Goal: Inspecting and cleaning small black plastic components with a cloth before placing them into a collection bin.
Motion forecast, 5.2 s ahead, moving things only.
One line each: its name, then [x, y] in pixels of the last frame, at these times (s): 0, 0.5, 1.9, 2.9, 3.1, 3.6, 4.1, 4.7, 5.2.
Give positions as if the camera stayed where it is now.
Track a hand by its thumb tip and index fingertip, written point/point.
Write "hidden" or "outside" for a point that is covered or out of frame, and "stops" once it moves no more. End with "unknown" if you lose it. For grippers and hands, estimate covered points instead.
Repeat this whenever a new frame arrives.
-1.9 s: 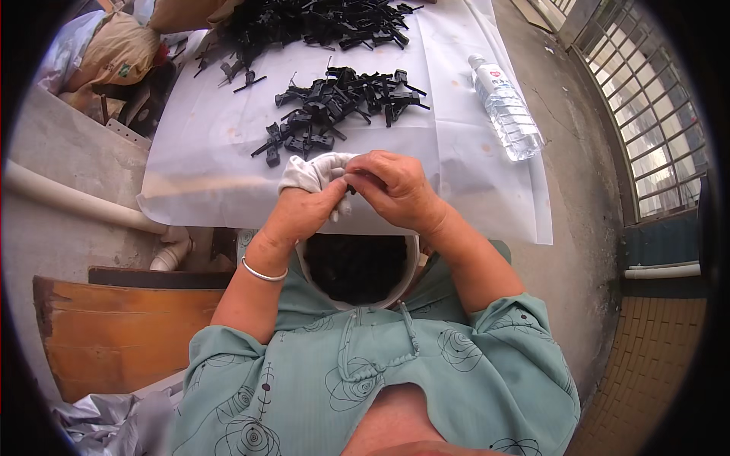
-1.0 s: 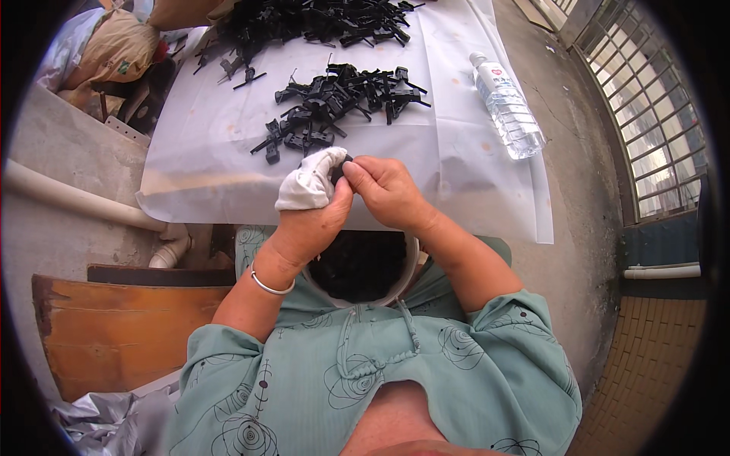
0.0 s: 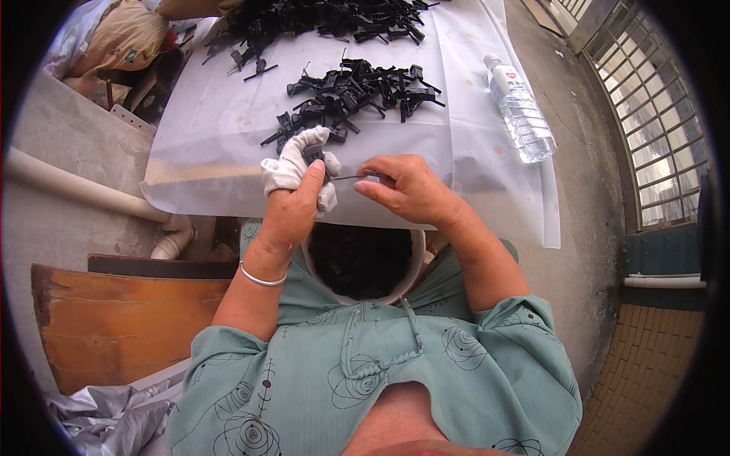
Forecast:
small metal trimming blade: [363, 176] [353, 164] hidden [360, 143] [360, 147] [360, 157] [361, 166] [337, 167] [337, 165]
black plastic component: [315, 158] [331, 170] hidden hidden hidden hidden hidden hidden hidden
black plastic component: hidden hidden [322, 182] [344, 177] [333, 164] [331, 164] [316, 168] [318, 172] [322, 204]
left hand: [321, 161]/[323, 137] [339, 179]/[347, 157] [328, 191]/[327, 161] [337, 174]/[341, 157] [338, 174]/[338, 155] [338, 172]/[333, 148] [321, 174]/[328, 146] [325, 189]/[334, 169] [323, 205]/[325, 182]
right hand: [365, 185]/[368, 178] [350, 172]/[358, 181] [332, 161]/[343, 167] [343, 156]/[358, 160] [349, 158]/[359, 170] [339, 169]/[340, 181] [353, 175]/[352, 170] [338, 175]/[348, 179] [330, 181]/[345, 185]

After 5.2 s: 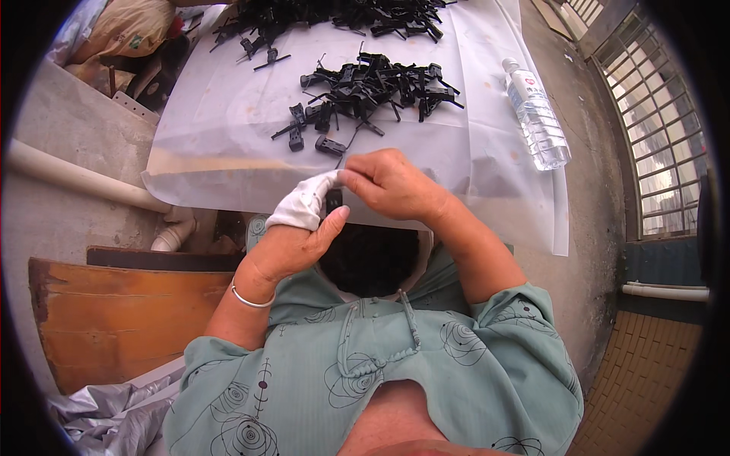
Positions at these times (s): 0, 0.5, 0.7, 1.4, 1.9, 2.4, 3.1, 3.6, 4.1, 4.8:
small metal trimming blade: [351, 160] [350, 158] [354, 163] [358, 167] [360, 169] [362, 163] hidden hidden hidden [377, 157]
black plastic component: [331, 146] [335, 154] [342, 153] [352, 159] [319, 152] [340, 161] hidden hidden hidden hidden
black plastic component: hidden hidden hidden hidden hidden hidden hidden [353, 133] [359, 155] [338, 144]
black plastic component: hidden hidden hidden hidden hidden hidden hidden [375, 141] [371, 174] [371, 174]
left hand: [336, 201]/[338, 178] [325, 157]/[323, 142] [334, 159]/[337, 147] [348, 172]/[346, 150] [330, 160]/[328, 134] [339, 174]/[346, 148] [337, 172]/[338, 156] [350, 142]/[336, 114] [360, 162]/[362, 137] [350, 155]/[348, 128]
right hand: [344, 177]/[358, 181] [343, 170]/[355, 165] [345, 180]/[355, 172] [346, 164]/[353, 179] [357, 180]/[360, 177] [349, 173]/[357, 179] [373, 135]/[380, 134] [374, 171]/[376, 167] [362, 146]/[369, 155] [372, 166]/[376, 167]

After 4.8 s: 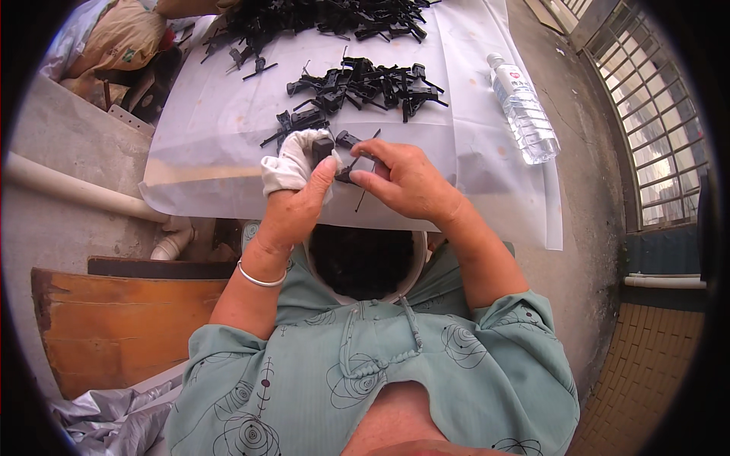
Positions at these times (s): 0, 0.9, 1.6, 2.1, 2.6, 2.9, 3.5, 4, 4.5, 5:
small metal trimming blade: [363, 161] hidden hidden [362, 162] [364, 171] [366, 178] [358, 199] [353, 213] [368, 216] [367, 205]
black plastic component: [323, 149] [333, 177] hidden hidden hidden hidden hidden hidden hidden hidden
black plastic component: [347, 176] hidden [355, 178] [336, 151] [344, 186] [351, 219] [341, 232] [322, 214] [327, 229] [339, 232]
left hand: [335, 159]/[332, 133] [335, 187]/[341, 167] [328, 189]/[334, 172] [327, 152]/[330, 135] [339, 176]/[342, 160] [340, 204]/[341, 182] [342, 228]/[337, 201] [328, 206]/[322, 184] [323, 219]/[336, 195] [336, 230]/[347, 200]
right hand: [358, 169]/[362, 170] [341, 178]/[350, 194] [379, 138]/[381, 137] [361, 174]/[357, 163] [344, 221]/[356, 204] [341, 199]/[361, 198] [342, 217]/[352, 226] [350, 216]/[345, 212] [354, 230]/[349, 224] [347, 221]/[360, 221]

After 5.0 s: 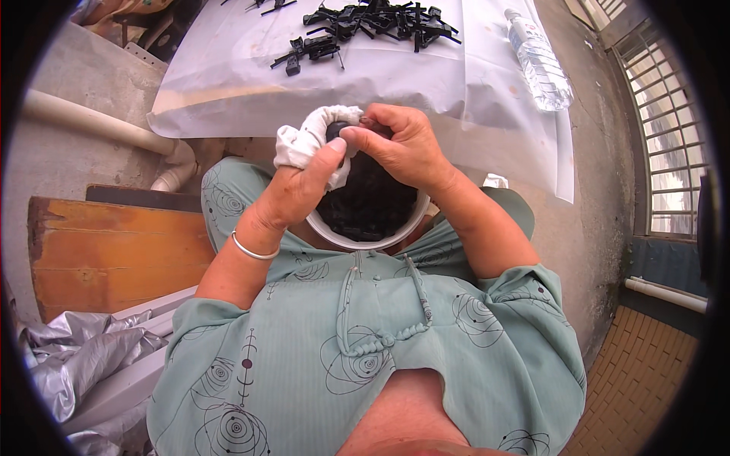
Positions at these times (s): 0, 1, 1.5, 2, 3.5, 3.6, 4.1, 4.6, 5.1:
small metal trimming blade: [371, 123] [365, 147] [363, 157] hidden hidden hidden [370, 101] hidden hidden
black plastic component: hidden hidden hidden [333, 127] [351, 106] [351, 106] [337, 98] [346, 106] hidden
left hand: [335, 142]/[351, 117] [334, 203]/[345, 197] [342, 203]/[346, 191] [330, 135]/[328, 120] [355, 114]/[355, 84] [355, 116]/[354, 86] [339, 100]/[347, 74] [350, 112]/[354, 94] [302, 71]/[287, 62]
right hand: [347, 136]/[361, 139] [354, 150]/[371, 153] [355, 165]/[362, 160] [334, 162]/[338, 147] [358, 100]/[361, 115] [357, 101]/[359, 116] [360, 109]/[366, 104] [352, 108]/[360, 121] [367, 105]/[380, 119]

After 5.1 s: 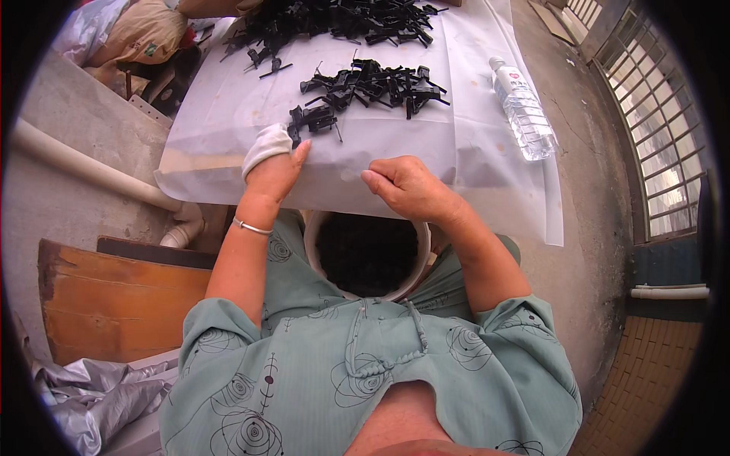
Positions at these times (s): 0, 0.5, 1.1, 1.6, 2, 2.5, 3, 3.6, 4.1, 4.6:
black plastic component: [294, 125] [336, 153] [352, 160] [360, 162] [361, 163] [358, 169] [354, 168] [335, 159] [341, 169] [344, 174]
black plastic component: [321, 122] [350, 141] stops
left hand: [301, 138]/[286, 128] [335, 158]/[333, 136] [347, 155]/[343, 136] [357, 175]/[359, 148] [363, 176]/[358, 150] [362, 179]/[361, 152] [355, 186]/[357, 161] [349, 168]/[338, 139] [343, 174]/[351, 150] [346, 183]/[352, 162]
right hand: [366, 175]/[378, 187] [360, 173]/[366, 166] [358, 196]/[358, 185] [372, 161]/[380, 168] [369, 166]/[373, 182] [361, 168]/[363, 183] [363, 169]/[363, 187] [367, 188]/[367, 179] [359, 180]/[364, 176] [352, 179]/[360, 192]

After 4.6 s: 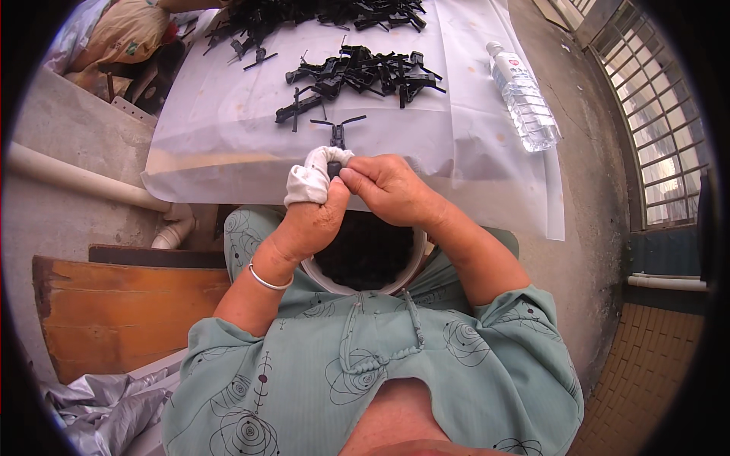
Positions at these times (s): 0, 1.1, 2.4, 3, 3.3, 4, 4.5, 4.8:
small metal trimming blade: hidden [358, 166] hidden [361, 150] hidden hidden hidden [384, 137]
black plastic component: [338, 135] [340, 184] [338, 158] [336, 162] [337, 162] hidden hidden hidden
black plastic component: [287, 112] [287, 112] [287, 112] [287, 112] [287, 112] [295, 115] [365, 140] [366, 163]
left hand: [337, 178]/[343, 155] [332, 170]/[335, 148] [339, 170]/[335, 146] [337, 175]/[352, 155] [341, 168]/[344, 149] [289, 124]/[291, 107] [353, 149]/[354, 131] [362, 166]/[365, 142]
right hand: [344, 173]/[353, 186] [351, 190]/[356, 179] [340, 162]/[341, 177] [348, 165]/[356, 164] [340, 169]/[346, 179] [358, 149]/[367, 162] [359, 161]/[361, 152] [365, 144]/[375, 146]

